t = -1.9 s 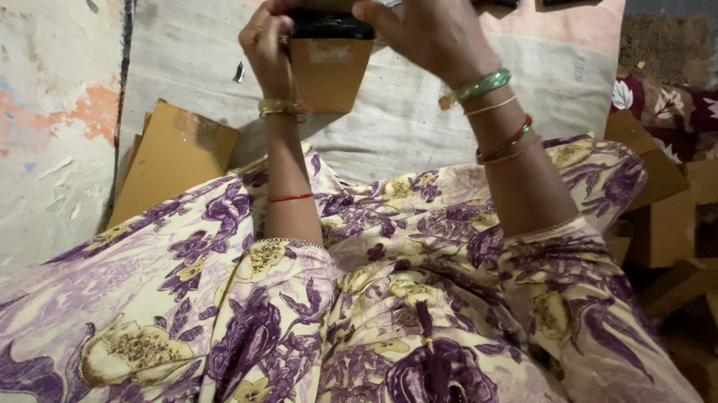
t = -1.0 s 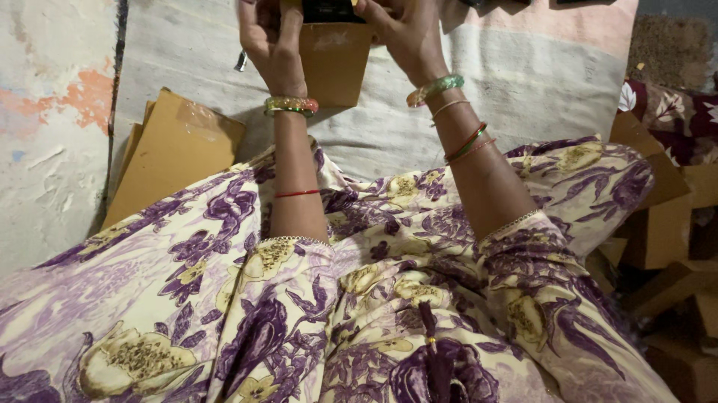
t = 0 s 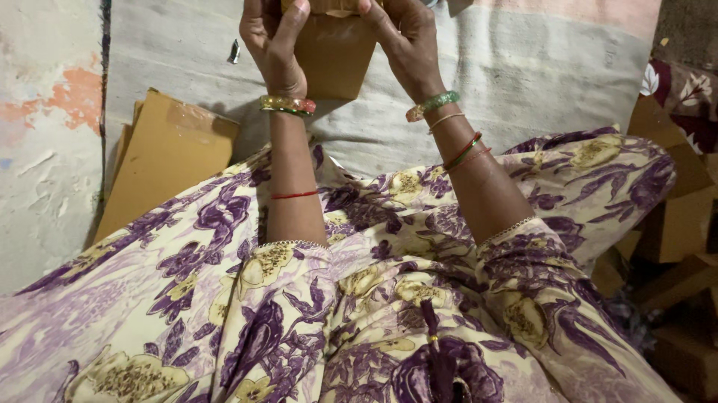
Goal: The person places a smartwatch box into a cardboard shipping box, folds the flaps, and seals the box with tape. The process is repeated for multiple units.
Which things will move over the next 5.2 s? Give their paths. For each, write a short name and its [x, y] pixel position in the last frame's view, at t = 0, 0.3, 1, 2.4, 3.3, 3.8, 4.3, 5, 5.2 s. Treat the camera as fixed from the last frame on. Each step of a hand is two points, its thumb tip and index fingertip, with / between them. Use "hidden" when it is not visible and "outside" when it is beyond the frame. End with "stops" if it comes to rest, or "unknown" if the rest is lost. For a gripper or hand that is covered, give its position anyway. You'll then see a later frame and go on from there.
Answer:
brown cardboard shipping box: [334, 54] [334, 54] [330, 54] [339, 50] [343, 49] [339, 55] [342, 50] [351, 55] [361, 42]
left hand: [301, 6]/outside [301, 5]/[292, 8] [280, 8]/[289, 22] [318, 8]/[296, 26] [325, 1]/outside [342, 11]/outside outside outside [350, 8]/outside
right hand: [367, 3]/[363, 11] [366, 7]/[365, 12] [353, 49]/[352, 16] outside [434, 3]/[435, 5] outside unknown

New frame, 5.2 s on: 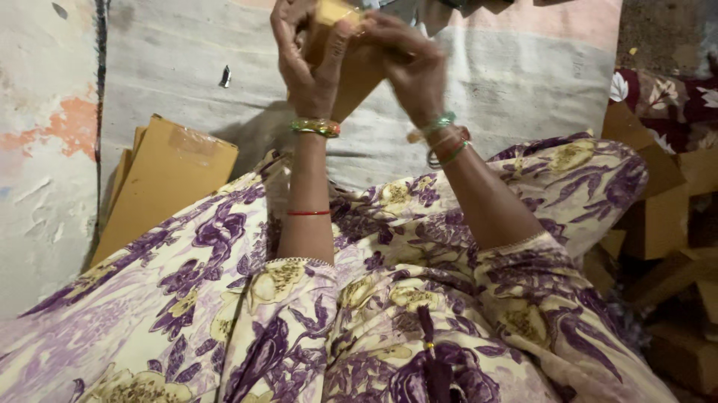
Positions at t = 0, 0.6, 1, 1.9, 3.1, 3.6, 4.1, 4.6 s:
brown cardboard shipping box: [346, 62] [388, 93] [377, 92] [380, 89] [389, 95] [403, 113] [688, 78] hidden
left hand: [333, 31]/[297, 5] [347, 95]/[328, 88] [330, 90]/[320, 87] [287, 67]/[316, 85] [345, 83]/[331, 104] [348, 76]/[344, 101] [358, 96]/[361, 99] [360, 95]/[363, 96]
right hand: [372, 49]/[374, 28] [440, 78]/[449, 55] [404, 85]/[435, 57] [457, 61]/[455, 51] [434, 70]/[447, 46] [436, 87]/[451, 75] [597, 120]/[619, 119] [591, 144]/[611, 146]

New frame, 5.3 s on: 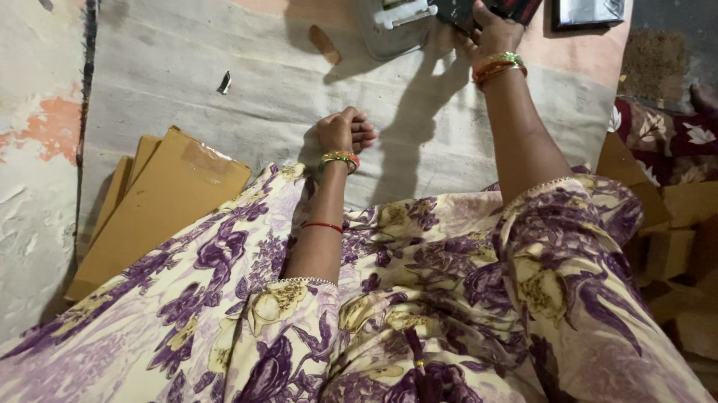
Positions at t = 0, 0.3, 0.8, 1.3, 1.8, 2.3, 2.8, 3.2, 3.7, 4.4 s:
black ULTRA smartwatch box: [482, 11] [480, 70] [462, 109] [474, 94] [469, 92] [452, 97] [450, 103] [452, 101] [453, 96] [502, 76]
brown cardboard shipping box: [168, 201] [168, 201] [168, 201] [168, 201] [168, 201] [205, 195] [194, 101] [187, 36] [208, 31] [342, 101]
brown cardboard shipping box: [144, 154] [144, 154] [144, 154] [144, 154] [144, 154] [169, 138] [207, 113] [256, 81] [295, 89] [295, 89]
left hand: [356, 110]/[363, 117] [359, 112]/[365, 119] [398, 116]/[392, 116] [441, 98]/[421, 54] [342, 143]/[343, 76] [230, 170]/[220, 155] unknown
right hand: [481, 5]/[485, 5] [517, 90]/[515, 84] [447, 154]/[482, 83] [542, 100]/[468, 75] [459, 114]/[495, 69] [455, 134]/[497, 94] [462, 134]/[496, 103] [458, 136]/[492, 104] [451, 147]/[488, 119] [530, 84]/[550, 73]

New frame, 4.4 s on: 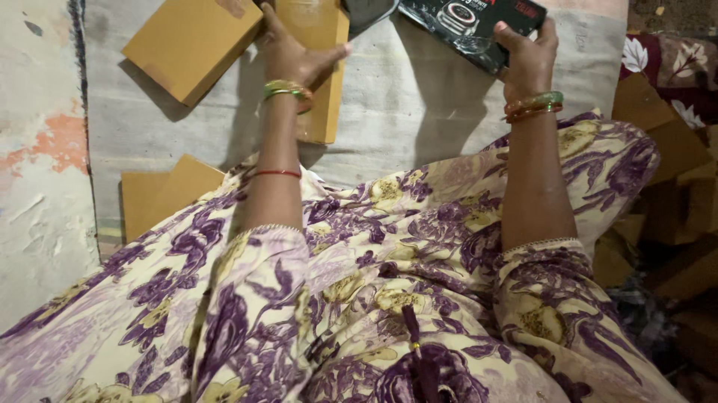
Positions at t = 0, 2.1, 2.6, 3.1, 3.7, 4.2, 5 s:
black ULTRA smartwatch box: [471, 25] hidden outside outside outside stops
black inner smartwatch box: hidden [366, 3] [413, 14] [411, 19] [387, 11] [367, 11] hidden
brown cardboard shipping box: [311, 69] [388, 48] [390, 54] [388, 49] [377, 55] [363, 52] [356, 42]
left hand: [343, 57]/[257, 5] [344, 12]/outside [376, 19]/[351, 6] [370, 17]/[346, 7] [342, 16]/[335, 4] [297, 17]/outside [328, 24]/outside

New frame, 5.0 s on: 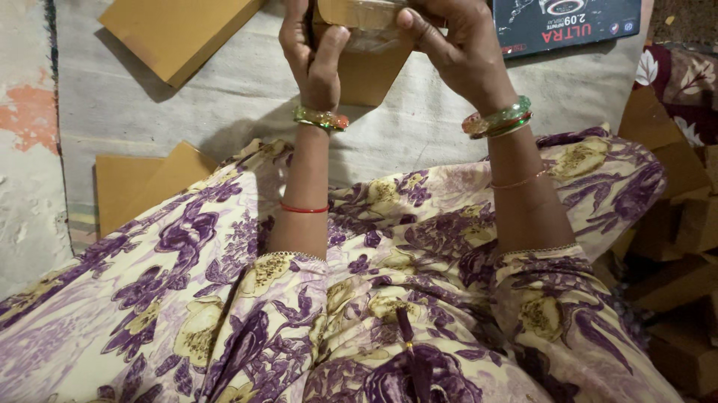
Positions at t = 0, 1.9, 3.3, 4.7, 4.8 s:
brown cardboard shipping box: [368, 54] [361, 56] [358, 53] [359, 75] [363, 79]
left hand: [338, 31]/[329, 5] [351, 29]/[333, 26] [357, 29]/[346, 5] [321, 20]/[332, 9] [332, 15]/[340, 6]
right hand: [405, 21]/[400, 14] outside [430, 8]/[437, 3] [341, 43]/[336, 20] [356, 46]/[353, 17]

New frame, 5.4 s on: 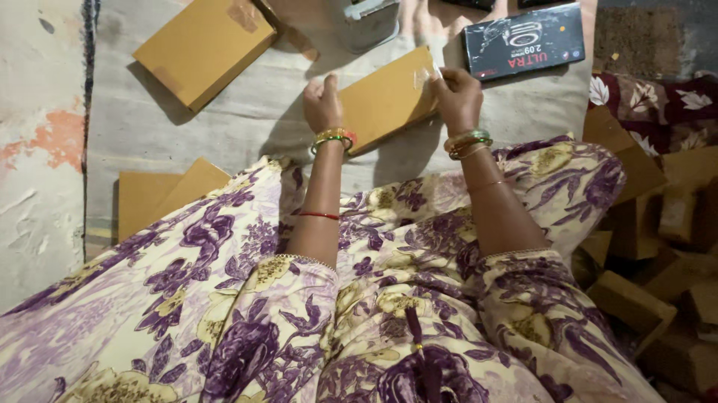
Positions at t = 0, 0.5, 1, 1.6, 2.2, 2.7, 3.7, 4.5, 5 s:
brown cardboard shipping box: [384, 101] [383, 96] [379, 91] [379, 101] [378, 122] [374, 117] [400, 113] [628, 155] [628, 155]
left hand: [331, 70]/[312, 75] [359, 111]/[323, 107] [319, 79]/[324, 78] [323, 94]/[324, 110] [300, 94]/[304, 99] [317, 100]/[314, 95] [331, 64]/[333, 60] [351, 90]/[352, 90] [354, 98]/[358, 94]
right hand: [437, 73]/[441, 66] [436, 83]/[439, 54] [395, 95]/[428, 60] [409, 84]/[442, 65] [405, 91]/[423, 74] [377, 122]/[410, 88] [446, 89]/[454, 74] [663, 145]/[699, 142] [511, 87]/[508, 4]

